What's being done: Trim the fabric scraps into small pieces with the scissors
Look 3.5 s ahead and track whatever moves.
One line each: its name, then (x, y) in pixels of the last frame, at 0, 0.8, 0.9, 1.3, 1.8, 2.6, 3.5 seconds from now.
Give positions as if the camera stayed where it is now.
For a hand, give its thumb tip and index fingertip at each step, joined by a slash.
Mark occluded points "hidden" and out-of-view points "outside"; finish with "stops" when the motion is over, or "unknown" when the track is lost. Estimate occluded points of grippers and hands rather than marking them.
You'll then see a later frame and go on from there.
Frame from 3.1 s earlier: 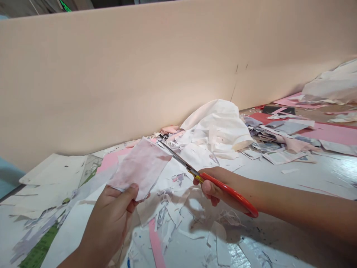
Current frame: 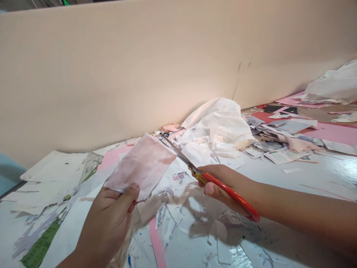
red and yellow handled scissors: (207, 177) (207, 177) (207, 177) (207, 177) (206, 177) (215, 164) (212, 167)
pale pink fabric piece: (142, 167) (145, 167) (144, 167) (144, 168) (144, 168) (167, 186) (171, 189)
left hand: (138, 183)/(129, 197) (138, 184)/(128, 199) (139, 184)/(129, 199) (139, 184)/(130, 202) (139, 182)/(129, 199) (162, 198)/(148, 206) (165, 198)/(150, 212)
right hand: (201, 187)/(211, 191) (195, 187)/(211, 191) (194, 187)/(211, 191) (193, 186)/(210, 192) (193, 185)/(208, 191) (198, 179)/(204, 177) (203, 187)/(204, 182)

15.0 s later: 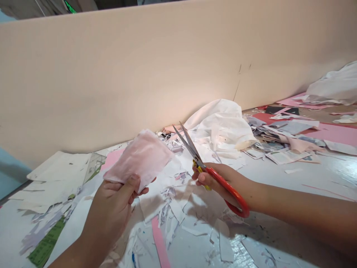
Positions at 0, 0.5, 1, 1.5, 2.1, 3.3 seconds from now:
red and yellow handled scissors: (208, 172) (210, 175) (210, 181) stops
pale pink fabric piece: (139, 160) (138, 158) (143, 160) (148, 162) (149, 163) hidden
right hand: (198, 175)/(199, 184) (209, 181)/(205, 193) (198, 190)/(212, 194) (195, 188)/(212, 193) (196, 187)/(213, 193) (197, 186)/(213, 196)

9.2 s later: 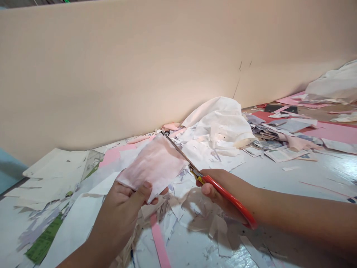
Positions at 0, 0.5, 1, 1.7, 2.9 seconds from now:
pale pink fabric piece: (153, 166) (155, 167) (155, 167) (146, 163) (151, 165)
left hand: (154, 179)/(154, 181) (158, 178)/(158, 193) (156, 179)/(156, 194) (149, 177)/(146, 189) (152, 177)/(148, 202)
right hand: (195, 184)/(211, 193) (194, 186)/(211, 194) (194, 187)/(212, 194) (196, 191)/(204, 192) (194, 187)/(208, 192)

